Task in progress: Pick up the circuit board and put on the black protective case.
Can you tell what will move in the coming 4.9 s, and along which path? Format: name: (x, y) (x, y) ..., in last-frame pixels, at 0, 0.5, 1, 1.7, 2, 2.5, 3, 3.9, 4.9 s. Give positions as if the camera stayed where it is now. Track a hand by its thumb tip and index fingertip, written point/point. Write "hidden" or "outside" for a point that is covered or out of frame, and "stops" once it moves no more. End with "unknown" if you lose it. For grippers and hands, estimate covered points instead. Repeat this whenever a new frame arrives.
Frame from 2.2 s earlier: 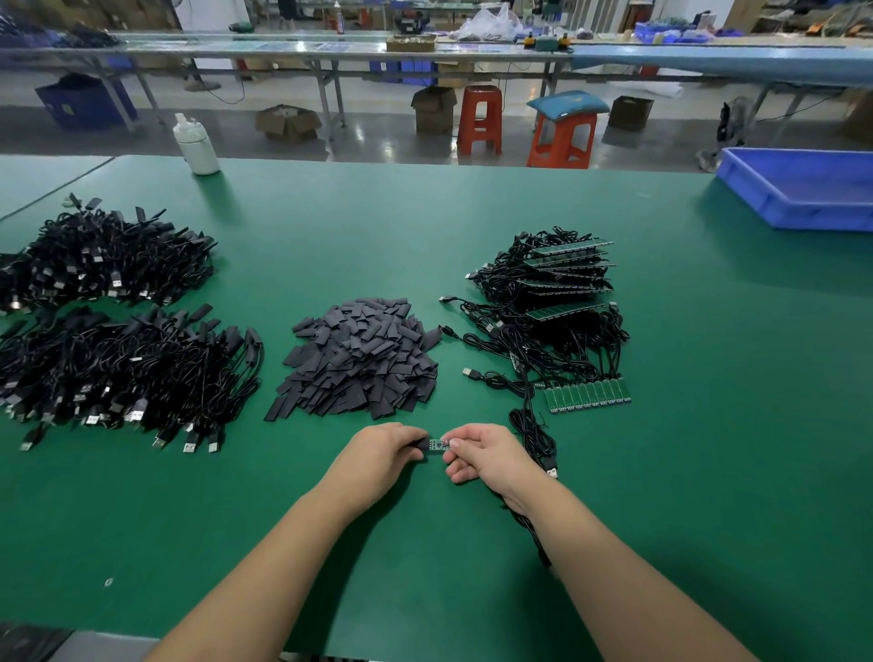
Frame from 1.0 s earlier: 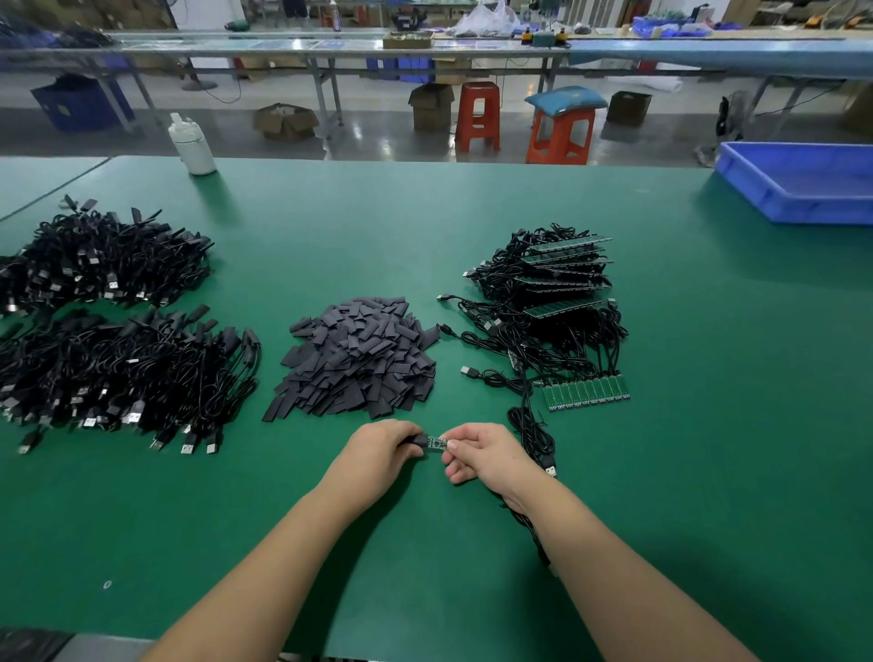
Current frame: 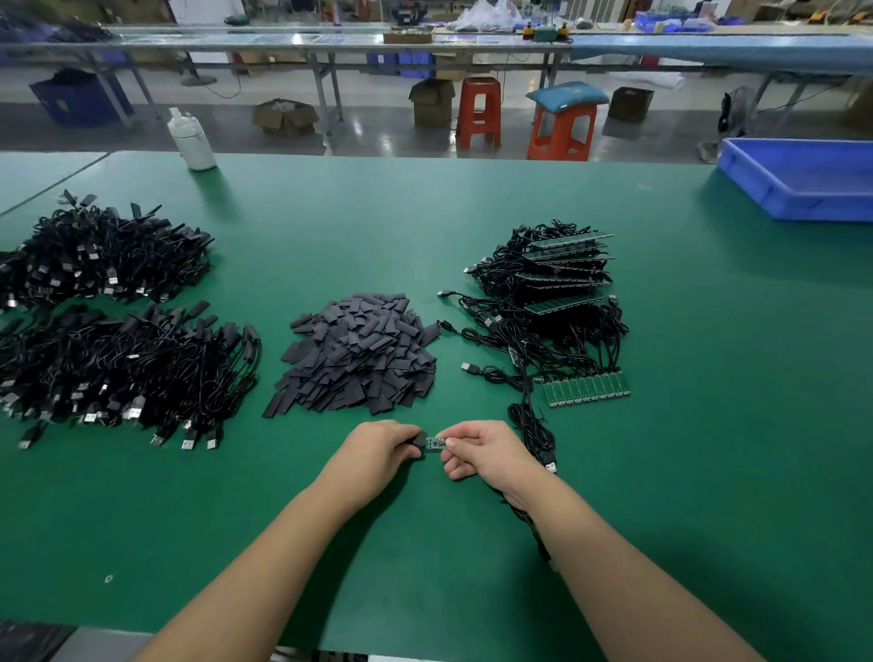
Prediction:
black USB cable with small circuit board: (436, 444) (437, 442) (445, 443) (445, 445) (444, 447) (443, 447) (448, 446) (438, 463) (239, 370)
black protective sleeve: (419, 441) (419, 442) (435, 441) (438, 444) (437, 446) (439, 447) (443, 445) (438, 361) (242, 336)
black USB cable with small circuit board: (529, 433) (529, 433) (529, 433) (529, 433) (529, 433) (529, 433) (529, 433) (529, 433) (510, 464)
black USB cable with small circuit board: (542, 440) (542, 440) (542, 440) (542, 440) (542, 440) (542, 440) (542, 440) (542, 440) (526, 482)
left hand: (418, 446)/(423, 439) (418, 446)/(423, 440) (438, 446)/(437, 438) (435, 440)/(445, 430) (433, 445)/(442, 434) (432, 456)/(441, 439) (431, 449)/(442, 432) (443, 433)/(446, 425) (253, 363)/(255, 357)
right hand: (450, 446)/(439, 442) (450, 443)/(439, 440) (449, 442)/(441, 440) (449, 445)/(437, 438) (446, 446)/(433, 440) (445, 446)/(433, 443) (455, 447)/(440, 431) (436, 382)/(438, 373) (502, 423)/(521, 400)

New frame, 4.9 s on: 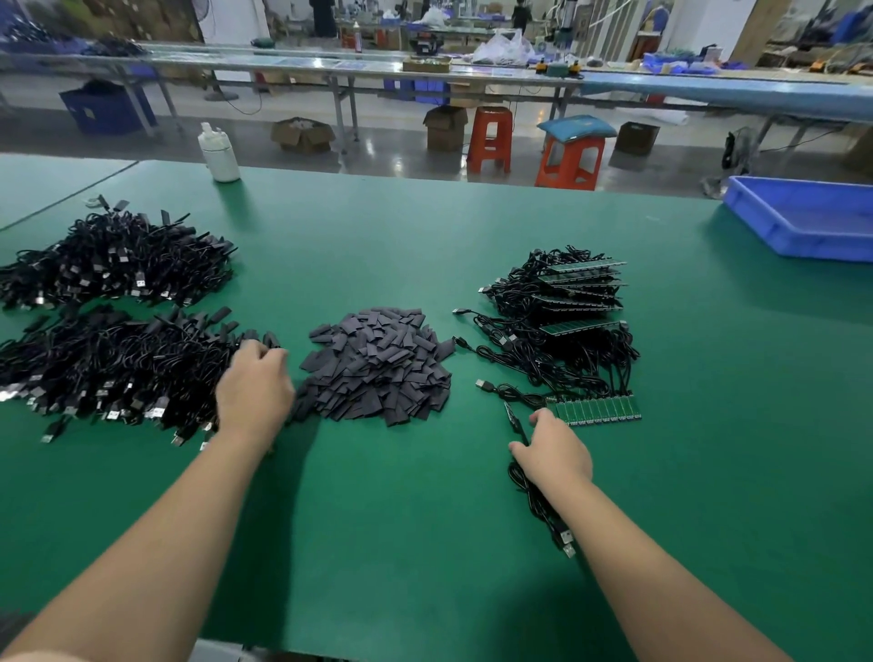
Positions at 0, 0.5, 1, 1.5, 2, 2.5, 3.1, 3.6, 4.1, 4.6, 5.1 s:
black USB cable with small circuit board: (266, 375) (268, 399) stops
black USB cable with small circuit board: (527, 480) (500, 475) (511, 466) (513, 463) (513, 462) (511, 459) (517, 407) (542, 464) (558, 460) (460, 441) (462, 448)
black USB cable with small circuit board: (540, 500) (514, 495) (517, 477) (518, 474) (518, 474) (514, 472) (532, 386) (556, 360) (560, 425) stops
left hand: (276, 370)/(277, 364) (482, 409)/(480, 420) (485, 393)/(486, 403) (486, 394)/(485, 405) (492, 390)/(488, 405) (493, 393)/(486, 411) (472, 385)/(478, 394) (499, 416)/(504, 426) (501, 393)/(503, 398) (446, 441)/(446, 440) (395, 390)/(368, 385)
right hand: (516, 441)/(534, 418) (482, 434)/(492, 416) (500, 399)/(484, 398) (495, 398)/(491, 379) (500, 392)/(500, 376) (503, 392)/(496, 385) (542, 351)/(536, 347) (577, 308)/(576, 294) (537, 362)/(529, 361) (462, 440)/(461, 454) (461, 452)/(454, 447)

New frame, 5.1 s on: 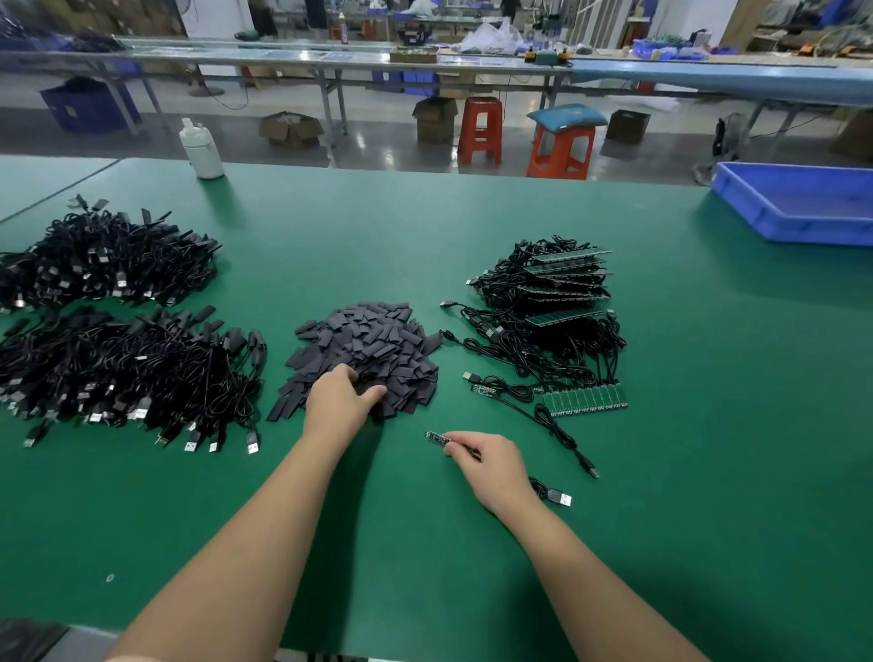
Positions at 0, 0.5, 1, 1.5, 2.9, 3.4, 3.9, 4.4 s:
black protective sleeve: hidden (342, 395) (425, 460) (402, 450) (428, 442) (428, 441) (444, 444) (448, 443)
left hand: (381, 385)/(354, 381) (342, 403)/(348, 397) (424, 457)/(430, 453) (401, 456)/(410, 443) (423, 441)/(432, 433) (426, 444)/(427, 435) (445, 447)/(447, 442) (447, 445)/(448, 438)
right hand: (447, 445)/(440, 440) (457, 441)/(446, 431) (466, 441)/(451, 437) (466, 441)/(451, 438) (466, 439)/(451, 437) (464, 441)/(450, 437) stops

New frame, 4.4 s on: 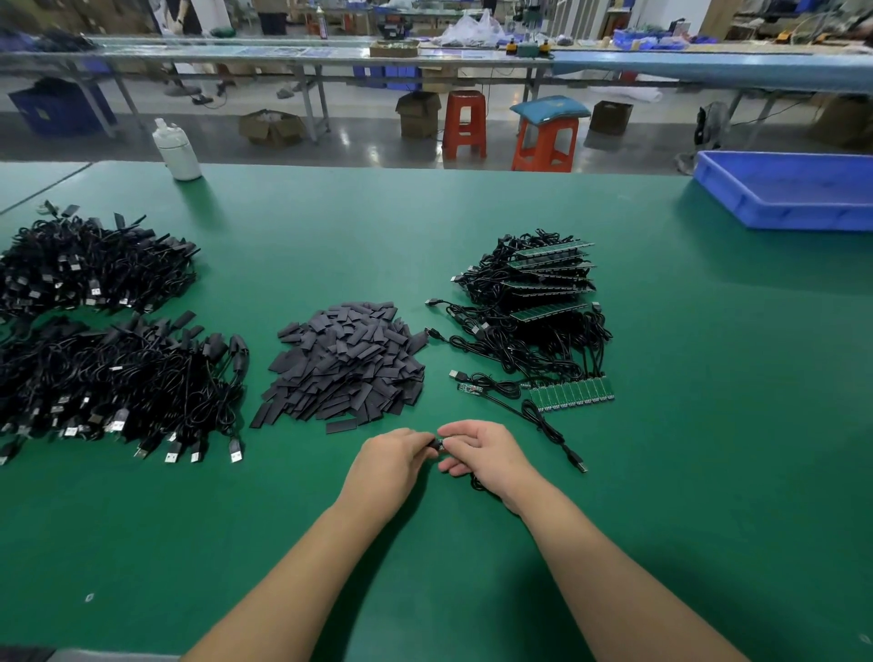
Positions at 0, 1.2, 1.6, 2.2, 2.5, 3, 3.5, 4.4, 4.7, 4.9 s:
black USB cable with small circuit board: (442, 445) (380, 450) (201, 411) hidden hidden hidden hidden hidden hidden hidden
black protective sleeve: (435, 444) (381, 409) hidden hidden hidden hidden hidden hidden hidden hidden
black USB cable with small circuit board: (532, 414) (532, 414) (526, 418) (475, 431) (478, 439) (460, 431) (448, 430) (448, 439) stops
black protective sleeve: (341, 426) (341, 426) (341, 426) (343, 426) (352, 432) (406, 433) (430, 430) (430, 437) stops
left hand: (434, 446)/(435, 438) (390, 419)/(394, 419) (204, 398)/(177, 412) (344, 424)/(340, 421) (350, 435)/(343, 435) (410, 437)/(417, 423) (424, 435)/(437, 422) stops
right hand: (445, 443)/(437, 435) (456, 389)/(454, 379) (522, 419)/(527, 406) (469, 434)/(470, 403) (448, 436)/(449, 427) (464, 419)/(461, 425) (456, 440)/(449, 428) (457, 445)/(449, 438) stops

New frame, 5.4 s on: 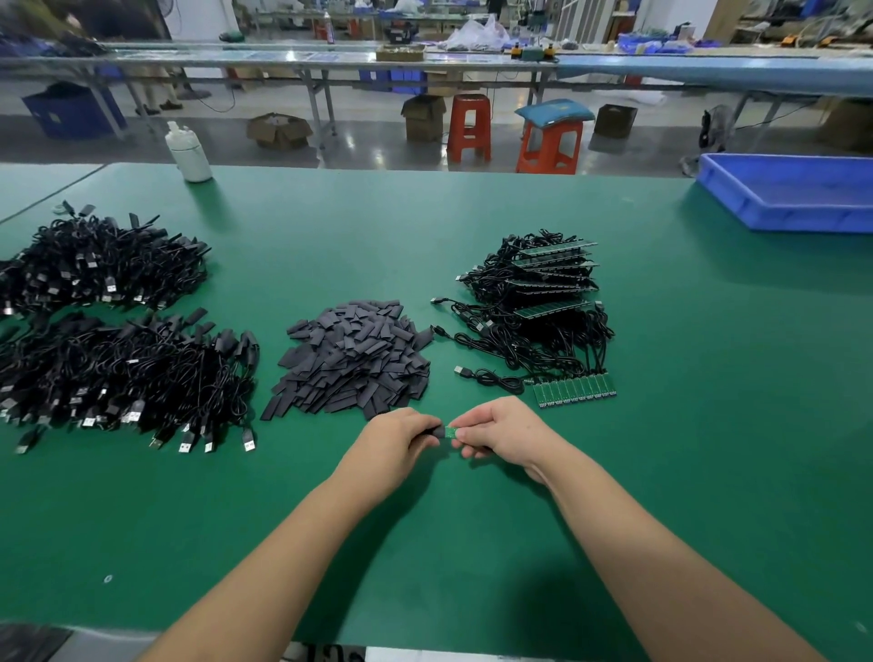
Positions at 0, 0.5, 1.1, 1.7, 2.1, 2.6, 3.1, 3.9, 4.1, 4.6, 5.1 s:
black USB cable with small circuit board: (452, 433) (456, 431) (451, 438) (449, 445) (457, 432) (275, 396) (254, 398) hidden hidden hidden hidden
black protective sleeve: (435, 431) (447, 433) (440, 437) (445, 443) (468, 354) (266, 344) (250, 330) stops
green circuit board strip with black cables: (574, 389) (574, 389) (574, 389) (574, 389) (574, 389) (574, 389) (567, 386) (559, 387) (561, 387) (565, 383) (580, 360)
pile of black sleeved USB cables: (121, 375) (121, 375) (121, 375) (121, 375) (121, 375) (121, 375) (102, 370) (105, 369) (105, 370) (116, 366) (120, 369)
left hand: (435, 433)/(441, 424) (437, 431)/(439, 454) (441, 438)/(447, 428) (422, 455)/(443, 438) (460, 452)/(466, 442) (275, 361)/(265, 357) (269, 381)/(250, 346) (276, 389)/(238, 368) (271, 370)/(245, 369) (207, 400)/(222, 358) (276, 379)/(279, 349)
right hand: (459, 438)/(454, 432) (453, 440)/(449, 434) (454, 438)/(455, 462) (452, 442)/(453, 467) (470, 373)/(453, 376) (547, 408)/(539, 376) (538, 409)/(543, 367) (557, 408)/(543, 372) (580, 401)/(555, 366) (576, 415)/(573, 392) (569, 377)/(580, 350)

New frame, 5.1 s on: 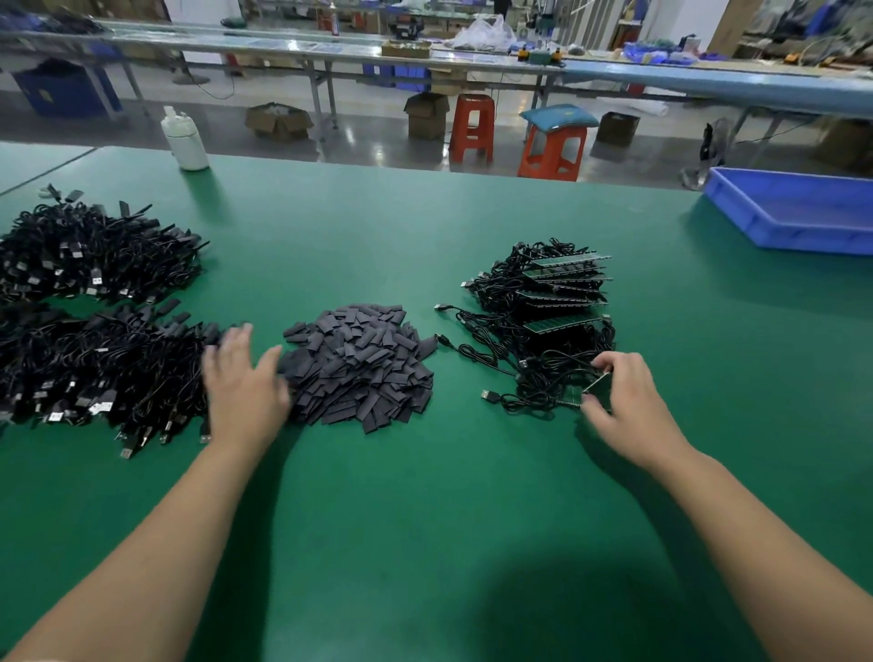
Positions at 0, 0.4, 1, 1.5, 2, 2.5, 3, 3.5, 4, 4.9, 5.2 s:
green circuit board strip with black cables: (596, 382) (593, 352) (627, 386) (589, 391) (576, 391) (580, 392) (575, 390) (572, 399) (567, 399) (579, 395) (563, 395)
black USB cable with small circuit board: hidden hidden hidden hidden (521, 445) (493, 445) (480, 436) (506, 409) (515, 396) (458, 452) (483, 466)
left hand: (271, 386)/(275, 354) (422, 447)/(425, 408) (418, 446)/(416, 416) (420, 447)/(421, 415) (544, 406)/(516, 363) (516, 403)/(516, 405) (507, 417)/(509, 426) (537, 396)/(541, 388) (519, 393)/(525, 408) (486, 380)/(493, 390) (438, 381)/(446, 390)
right hand: (582, 398)/(594, 369) (598, 364)/(581, 314) (590, 362)/(589, 376) (564, 390)/(567, 387) (548, 382)/(553, 392) (535, 383)/(549, 376) (539, 379)/(552, 367) (530, 395)/(545, 393) (531, 379)/(530, 394) (511, 360)/(495, 359) (455, 397)/(442, 402)

